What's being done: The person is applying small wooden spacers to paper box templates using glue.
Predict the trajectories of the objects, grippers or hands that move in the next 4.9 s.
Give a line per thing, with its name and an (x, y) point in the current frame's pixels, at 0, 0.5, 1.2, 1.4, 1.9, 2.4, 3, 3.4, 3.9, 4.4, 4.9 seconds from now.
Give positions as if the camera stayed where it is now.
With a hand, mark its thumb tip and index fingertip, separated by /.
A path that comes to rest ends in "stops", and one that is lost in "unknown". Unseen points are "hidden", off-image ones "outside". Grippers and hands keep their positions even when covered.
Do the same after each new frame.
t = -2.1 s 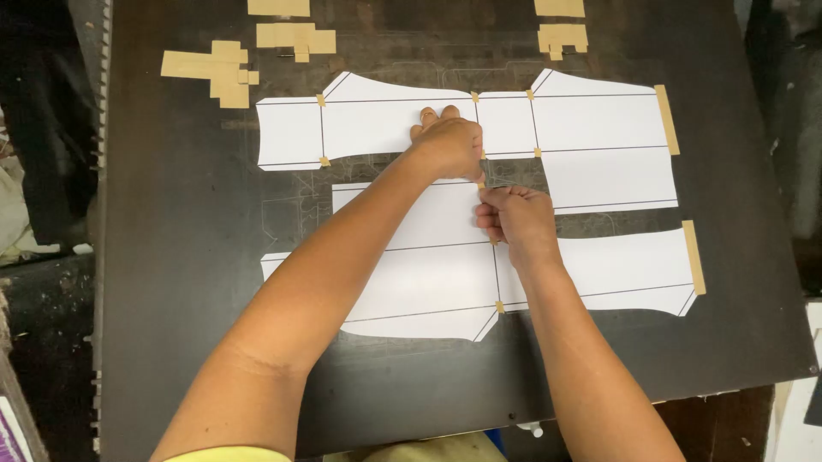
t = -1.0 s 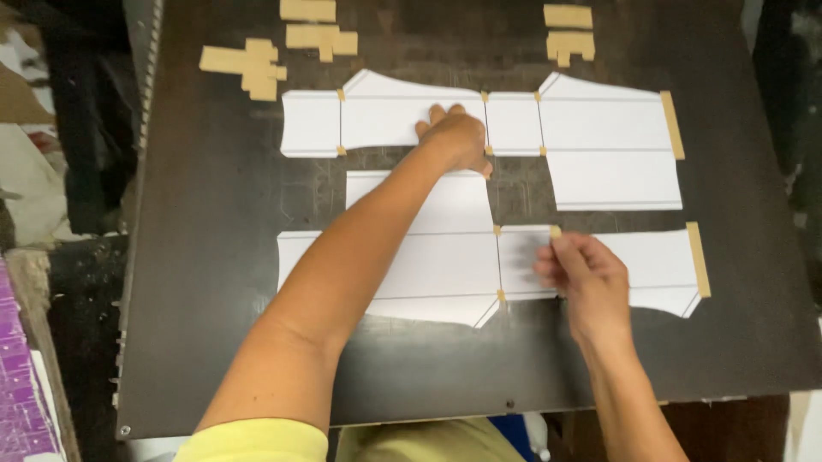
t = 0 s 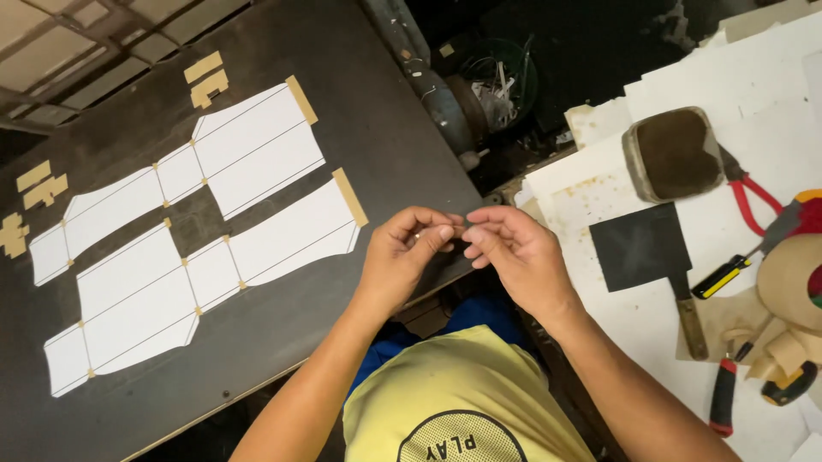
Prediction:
short piece of tan paper tape: (462, 228) hidden hidden hidden hidden hidden hidden hidden (79, 295) (115, 252) (133, 252)
left hand: (446, 228)/(451, 223) (504, 245)/(489, 210) (350, 283)/(316, 268) (351, 283)/(322, 266) (366, 260)/(344, 242) (366, 273)/(345, 252) (183, 325)/(176, 311) (83, 315)/(80, 311) (69, 304)/(82, 297) (72, 301)/(60, 291) (104, 275)/(96, 262)
right hand: (476, 232)/(470, 219) (627, 189)/(622, 184) (695, 196)/(689, 169) (692, 198)/(688, 171) (715, 196)/(722, 180) (692, 149)/(690, 143) (248, 271)/(252, 277) (109, 293)/(126, 304) (76, 286)/(75, 275) (109, 246)/(109, 229) (125, 245)/(127, 232)

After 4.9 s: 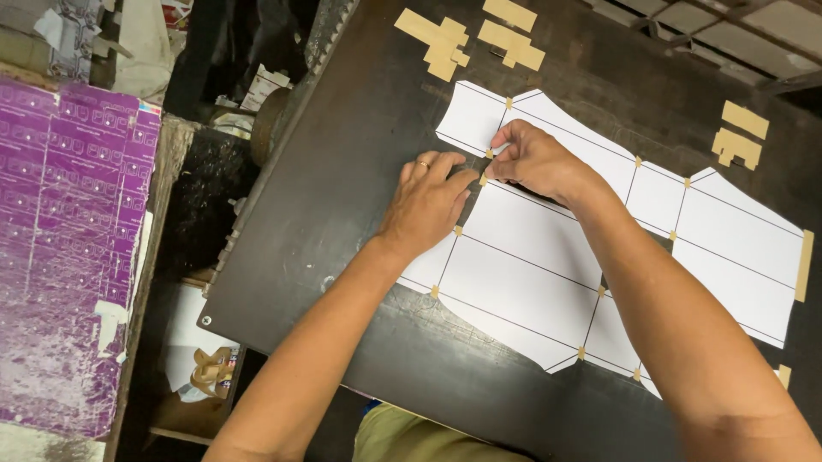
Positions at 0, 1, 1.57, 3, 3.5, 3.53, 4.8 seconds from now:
left hand: (466, 197)/(473, 177) (468, 203)/(478, 188) (468, 206)/(481, 186) (612, 357)/(639, 334) outside outside outside
right hand: (492, 171)/(495, 149) (488, 174)/(493, 151) (483, 179)/(501, 152) outside outside outside outside

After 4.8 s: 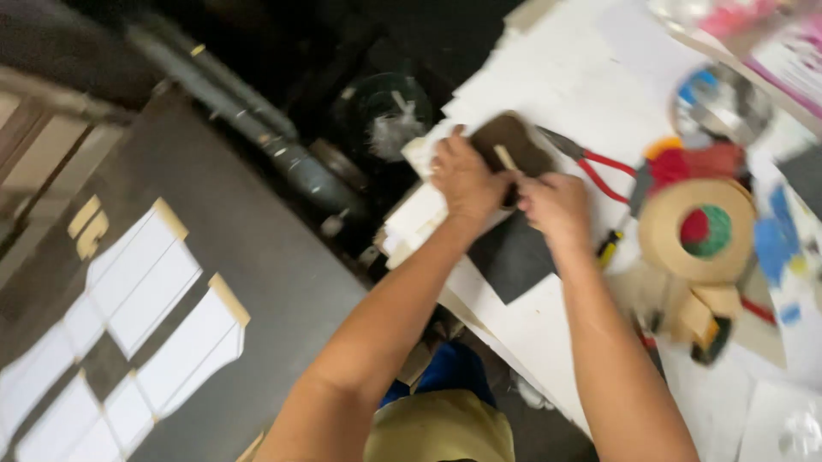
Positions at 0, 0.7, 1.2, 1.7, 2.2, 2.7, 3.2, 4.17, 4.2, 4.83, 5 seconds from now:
long curled strip of tan paper tape: (509, 163) (393, 227) (299, 279) (199, 257) (208, 270) (218, 268) (216, 267) (149, 326) (148, 333) (476, 315) (528, 286)
left hand: (513, 176)/(456, 127) (523, 134)/(481, 103) (187, 264)/(176, 258) (200, 243)/(206, 238) (212, 246)/(209, 238) (215, 249)/(209, 242) (218, 252)/(207, 244) (218, 255)/(217, 237) (217, 253)/(216, 238) (192, 269)/(185, 266) (168, 257)/(157, 258)

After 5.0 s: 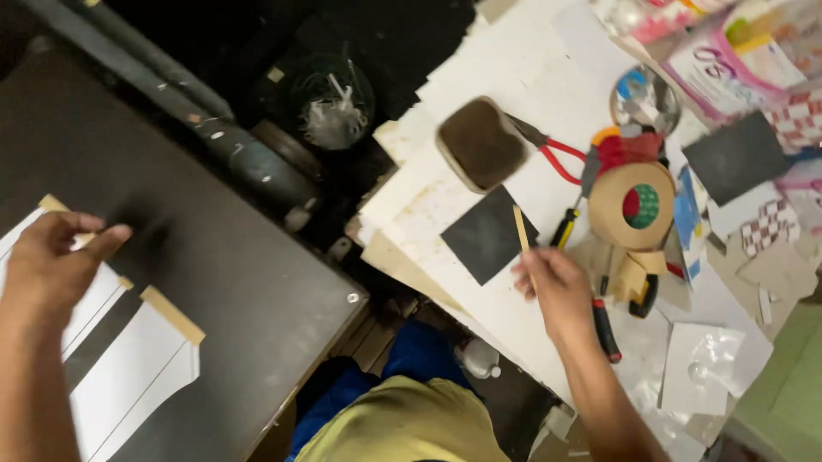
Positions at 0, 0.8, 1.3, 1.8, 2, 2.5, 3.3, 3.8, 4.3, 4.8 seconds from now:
long curled strip of tan paper tape: (521, 234) (513, 145) (510, 234) (109, 372) (95, 355) (112, 341) (105, 346) (99, 352) (122, 425) (297, 334)
left hand: (128, 234)/(108, 238) (517, 150)/(469, 79) (482, 152)/(438, 96) (61, 336)/(55, 326) (88, 325)/(92, 320) (108, 321)/(100, 316) (111, 327)/(98, 328) (110, 336)/(102, 337) (78, 356)/(83, 330) (91, 400)/(84, 354)
right hand: (529, 255)/(522, 260) (523, 157)/(520, 166) (514, 269)/(504, 264) (126, 386)/(133, 384) (106, 362)/(117, 364) (108, 357)/(114, 362) (96, 361)/(105, 366) (87, 371)/(100, 375) (128, 457)/(137, 430) (303, 355)/(309, 348)

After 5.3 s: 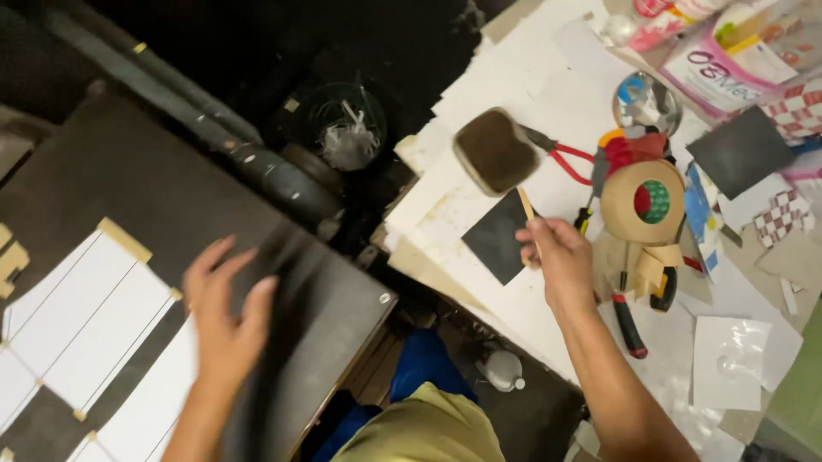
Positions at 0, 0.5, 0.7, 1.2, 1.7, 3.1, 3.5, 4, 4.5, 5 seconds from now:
long curled strip of tan paper tape: (527, 208) (529, 170) (532, 173) (509, 188) (81, 236) (44, 240) (46, 241) (50, 240) (14, 204) outside
left hand: (269, 285)/(248, 259) (530, 168)/(474, 107) (535, 173)/(481, 111) (437, 199)/(389, 150) (6, 311)/outside (39, 247)/(25, 252) (42, 245)/(27, 251) (42, 244)/(24, 249) (46, 232)/(24, 240) outside
right hand: (536, 221)/(528, 227) (536, 181)/(531, 189) (539, 180)/(534, 187) (523, 206)/(528, 222) (97, 233)/(116, 239) (46, 233)/(57, 235) (43, 235)/(58, 236) (50, 237)/(61, 238) (24, 199)/(36, 206) outside

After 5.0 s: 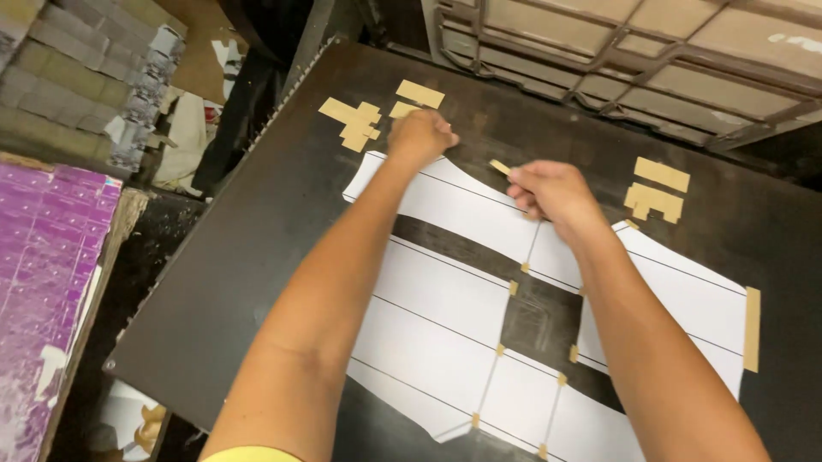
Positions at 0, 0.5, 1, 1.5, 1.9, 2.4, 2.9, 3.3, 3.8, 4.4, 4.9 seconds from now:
long curled strip of tan paper tape: (502, 168) (462, 159) (464, 160) (465, 166) (552, 290) outside outside outside outside outside (371, 151)
left hand: (456, 138)/(444, 133) (456, 148)/(447, 146) (458, 156)/(448, 137) (450, 160)/(438, 139) (453, 159)/(441, 140) (462, 167)/(437, 142) (603, 320)/(609, 302) outside outside outside/(403, 416) (239, 217)/(224, 201)
right hand: (515, 173)/(512, 181) (471, 160)/(473, 166) (472, 160)/(474, 167) (478, 171)/(478, 182) (445, 193)/(452, 196) outside outside outside outside outside (389, 155)/(390, 163)

